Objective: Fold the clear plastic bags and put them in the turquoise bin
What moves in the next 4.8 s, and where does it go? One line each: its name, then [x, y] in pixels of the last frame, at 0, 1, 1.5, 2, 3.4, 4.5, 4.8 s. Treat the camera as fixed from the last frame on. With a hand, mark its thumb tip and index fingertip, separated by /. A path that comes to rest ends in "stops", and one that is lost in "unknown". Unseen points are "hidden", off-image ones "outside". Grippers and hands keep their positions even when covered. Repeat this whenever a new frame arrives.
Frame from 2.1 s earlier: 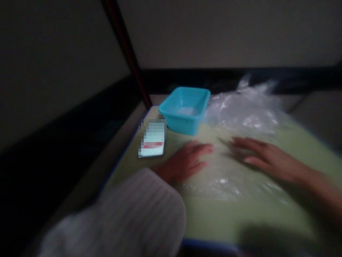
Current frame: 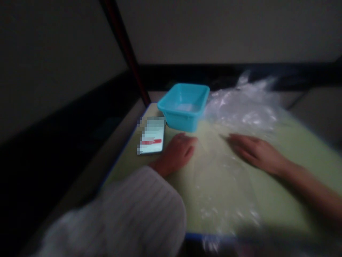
clear plastic bag: [223, 180] [223, 179] [220, 178] [219, 177] [223, 148] [217, 156] [217, 157]
left hand: [193, 147]/[198, 146] [208, 149]/[216, 153] [197, 138]/[208, 144] [206, 148]/[215, 156] [208, 154]/[208, 159] [198, 148]/[201, 140] [197, 150]/[201, 145]
right hand: [237, 149]/[227, 138] [232, 151]/[225, 154] [239, 199]/[240, 197] [241, 229]/[242, 235] [235, 163]/[219, 160] [237, 151]/[231, 147] [235, 155]/[227, 150]

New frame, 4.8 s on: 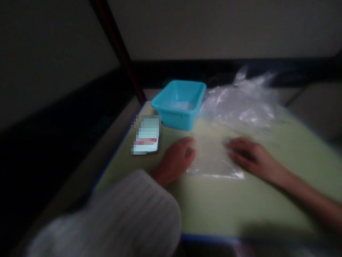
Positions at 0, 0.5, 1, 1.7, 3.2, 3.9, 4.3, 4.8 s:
left hand: [194, 150]/[198, 144] [200, 156]/[204, 144] [196, 158]/[206, 146] [188, 151]/[194, 140] [204, 189]/[206, 149] [220, 178]/[214, 150] [216, 176]/[209, 148] [201, 176]/[197, 168]
right hand: [232, 154]/[225, 149] [230, 159]/[220, 145] [226, 171]/[216, 147] [227, 219]/[202, 177] [224, 189]/[217, 154] [218, 176]/[215, 148] [218, 176]/[216, 146] [242, 182]/[235, 177]

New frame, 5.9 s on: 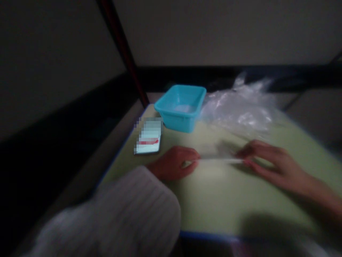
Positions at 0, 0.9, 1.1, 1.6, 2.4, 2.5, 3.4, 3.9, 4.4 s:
clear plastic bag: [219, 158] [218, 163] [214, 169] [213, 170] [214, 170] [215, 170] [215, 166] [215, 168] [211, 157]
left hand: [197, 162]/[199, 166] [199, 164]/[195, 145] [189, 147]/[184, 132] [186, 144]/[187, 138] [201, 159]/[202, 160] [200, 158]/[202, 157] [200, 159]/[202, 161] [201, 159]/[202, 161] [190, 151]/[193, 147]
right hand: [246, 163]/[242, 165] [236, 152]/[241, 154] [248, 177]/[254, 183] [237, 186]/[219, 143] [244, 190]/[248, 192] [242, 189]/[250, 196] unknown

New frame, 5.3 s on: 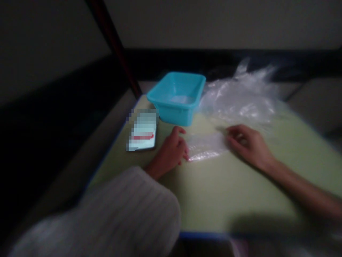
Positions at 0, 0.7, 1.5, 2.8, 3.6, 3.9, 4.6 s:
left hand: [184, 144]/[186, 135] [182, 140]/[186, 134] [226, 160]/[209, 135] [200, 166]/[201, 137] [200, 158]/[213, 145] [203, 167]/[217, 153] [203, 168]/[217, 155]
right hand: [227, 139]/[225, 133] [216, 162]/[212, 134] [218, 162]/[214, 134] [228, 142]/[222, 127] [233, 176]/[221, 172] [231, 183]/[218, 176] [227, 183]/[213, 170]

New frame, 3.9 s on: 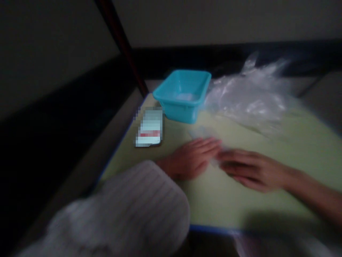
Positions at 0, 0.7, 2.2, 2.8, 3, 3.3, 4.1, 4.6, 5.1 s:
clear plastic bag: [211, 145] [210, 145] [211, 145] [211, 144] [210, 144] [214, 147] [216, 151] stops
left hand: [208, 163]/[222, 150] [207, 165]/[222, 152] [209, 165]/[223, 153] [210, 176]/[227, 163] [210, 177]/[227, 164] [202, 158]/[212, 145] [208, 166]/[206, 140] [210, 170]/[209, 141] [211, 171]/[211, 148]
right hand: [235, 179]/[223, 172] [232, 180]/[217, 166] [242, 183]/[225, 178] [248, 166]/[234, 163] [249, 165]/[234, 163] [248, 168]/[234, 166] [243, 177]/[230, 171] [241, 173]/[230, 169] [238, 171]/[230, 168]

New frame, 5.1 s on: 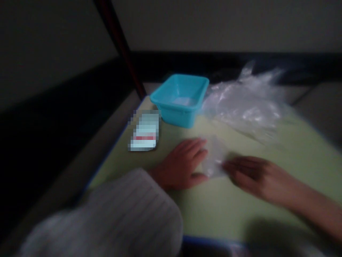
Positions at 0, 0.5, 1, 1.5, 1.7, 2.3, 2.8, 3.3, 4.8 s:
left hand: [208, 178]/[208, 154] [208, 180]/[209, 163] [205, 166]/[208, 166] [205, 160]/[206, 164] [203, 157]/[205, 158] [202, 158]/[202, 139] [203, 154]/[204, 143] [214, 179]/[213, 151] [213, 188]/[220, 160]
right hand: [235, 178]/[227, 175] [237, 170]/[229, 170] [232, 176]/[223, 168] [228, 153]/[233, 160] [224, 151]/[230, 153] [215, 175]/[212, 145] [215, 178]/[211, 144] [214, 182]/[211, 146] [216, 180]/[213, 147]

